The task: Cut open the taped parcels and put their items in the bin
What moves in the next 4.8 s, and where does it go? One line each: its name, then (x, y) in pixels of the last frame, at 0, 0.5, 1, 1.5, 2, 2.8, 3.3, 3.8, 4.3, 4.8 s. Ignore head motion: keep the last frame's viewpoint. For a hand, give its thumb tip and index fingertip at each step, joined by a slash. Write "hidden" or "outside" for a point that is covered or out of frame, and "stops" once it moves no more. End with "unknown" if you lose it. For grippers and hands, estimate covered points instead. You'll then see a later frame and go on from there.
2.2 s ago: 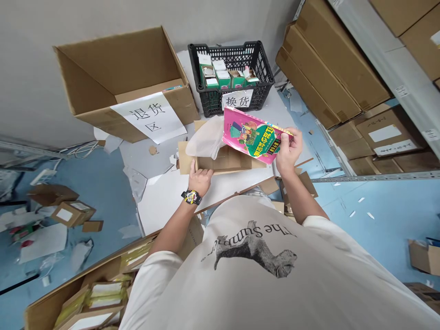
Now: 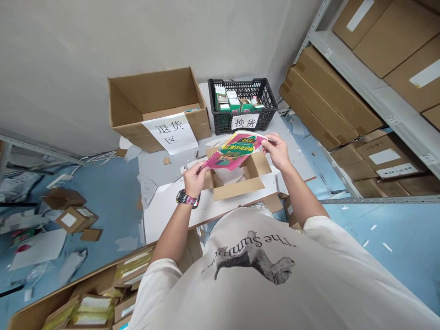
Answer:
pink children's book: (234, 151) (230, 155) (229, 163) (229, 155) (229, 163) (222, 171) (189, 127) (180, 98) (191, 109) (191, 109)
open cardboard shipping box: (237, 177) (237, 177) (237, 177) (237, 177) (237, 177) (237, 177) (237, 177) (237, 177) (237, 177) (233, 161)
right hand: (260, 140)/(260, 139) (261, 144)/(262, 145) (259, 155)/(256, 158) (254, 143)/(255, 138) (252, 145)/(254, 143) (242, 148)/(243, 144) (254, 141)/(254, 140) (262, 137)/(261, 138) (263, 149)/(263, 148) (273, 158)/(264, 165)

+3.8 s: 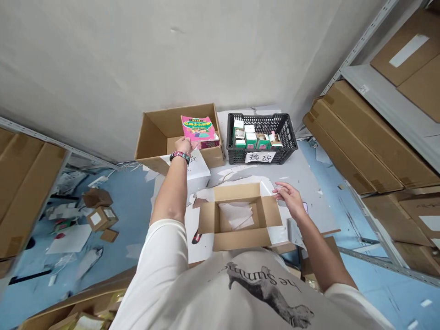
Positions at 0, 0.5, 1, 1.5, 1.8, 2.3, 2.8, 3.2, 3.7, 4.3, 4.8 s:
pink children's book: (200, 131) (209, 142) (209, 142) (209, 142) (209, 142) (209, 142) (209, 142) (209, 142) (209, 142) hidden hidden
open cardboard shipping box: (239, 216) (239, 216) (241, 214) (241, 216) (242, 216) (241, 212) (240, 209) (232, 190) (260, 209) outside outside
translucent white packing sheet: (236, 215) (236, 215) (236, 215) (236, 215) (236, 215) (236, 215) (236, 211) (229, 193) (254, 212) outside outside
left hand: (190, 138)/(189, 137) (203, 189)/(201, 184) (212, 224)/(210, 220) (221, 234)/(223, 220) (221, 244)/(222, 221) (221, 233)/(214, 213) (216, 219)/(216, 223) (201, 199)/(200, 204) unknown
right hand: (276, 187)/(275, 184) (276, 195)/(276, 192) (287, 208)/(276, 210) (261, 223)/(256, 215) (272, 235)/(260, 217) (267, 225)/(267, 205) (266, 211)/(265, 207) (264, 200)/(265, 200) (296, 241)/(293, 236) outside outside

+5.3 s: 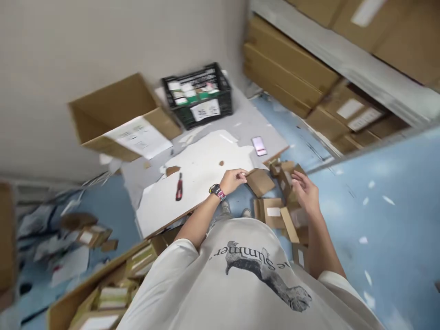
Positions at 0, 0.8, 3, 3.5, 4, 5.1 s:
small taped parcel with blue-marked label: (138, 313) (138, 313) (135, 320) (133, 229) (155, 191) (158, 195)
left hand: (247, 181)/(249, 175) (164, 214)/(169, 209) unknown
right hand: (293, 180)/(293, 173) (179, 169)/(181, 164) (144, 301)/(137, 294) (143, 216)/(137, 208) unknown

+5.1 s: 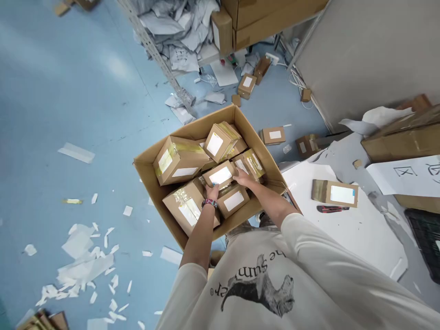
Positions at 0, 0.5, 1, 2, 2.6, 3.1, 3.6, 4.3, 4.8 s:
wider taped parcel with blue-marked label: (220, 176) (220, 175) (251, 166) (350, 168) (346, 167) stops
taped parcel with plain white label: (233, 201) (233, 201) (233, 201) (233, 201) (236, 200) (233, 199) (263, 168) (319, 224) (315, 219)
right hand: (230, 180)/(231, 172) (229, 181)/(232, 176) (269, 175)/(269, 163) unknown

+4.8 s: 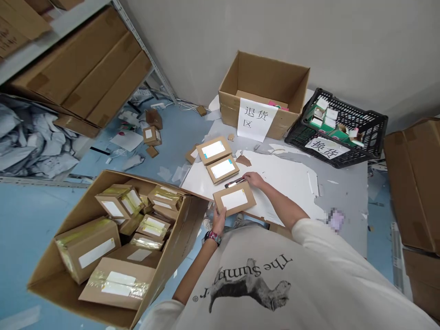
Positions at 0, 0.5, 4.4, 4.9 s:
taped parcel with plain white label: (234, 199) (239, 196) (240, 192) (240, 192)
red and black utility knife: (235, 182) (241, 179) (260, 170) (260, 170)
left hand: (226, 207)/(219, 203) (225, 203)/(223, 204) (217, 185)/(215, 181) (218, 188)/(214, 186)
right hand: (247, 178)/(243, 179) (250, 178)/(248, 179) (225, 160)/(226, 162) (228, 164)/(228, 161)

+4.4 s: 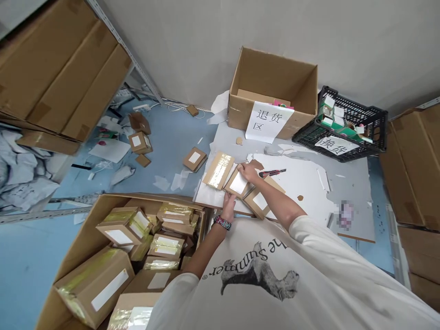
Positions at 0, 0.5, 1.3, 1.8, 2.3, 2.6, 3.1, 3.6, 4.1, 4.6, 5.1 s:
small taped parcel with blue-marked label: (239, 182) (235, 179) (236, 180) (236, 180) (236, 180) (233, 178) (230, 175) stops
taped parcel with plain white label: (263, 198) (263, 198) (258, 192) (252, 189) (249, 186) (248, 186) (250, 183) (248, 182) (249, 180) (287, 185) (298, 194)
red and black utility knife: (272, 172) (272, 172) (272, 172) (272, 172) (272, 172) (272, 172) (274, 170) (277, 168) (317, 181) stops
left hand: (236, 194)/(231, 189) (237, 196)/(231, 194) (246, 201)/(248, 204) (246, 204)/(246, 206) (240, 197)/(246, 196) (238, 192)/(236, 178) (252, 203)/(249, 185) (252, 201)/(247, 182) (251, 195)/(240, 178) (278, 198)/(280, 178) (292, 203)/(285, 187)
right hand: (239, 166)/(239, 167) (244, 170)/(241, 166) (267, 177)/(267, 176) (264, 175)/(260, 172) (260, 179)/(256, 179) (259, 176)/(254, 177) unknown

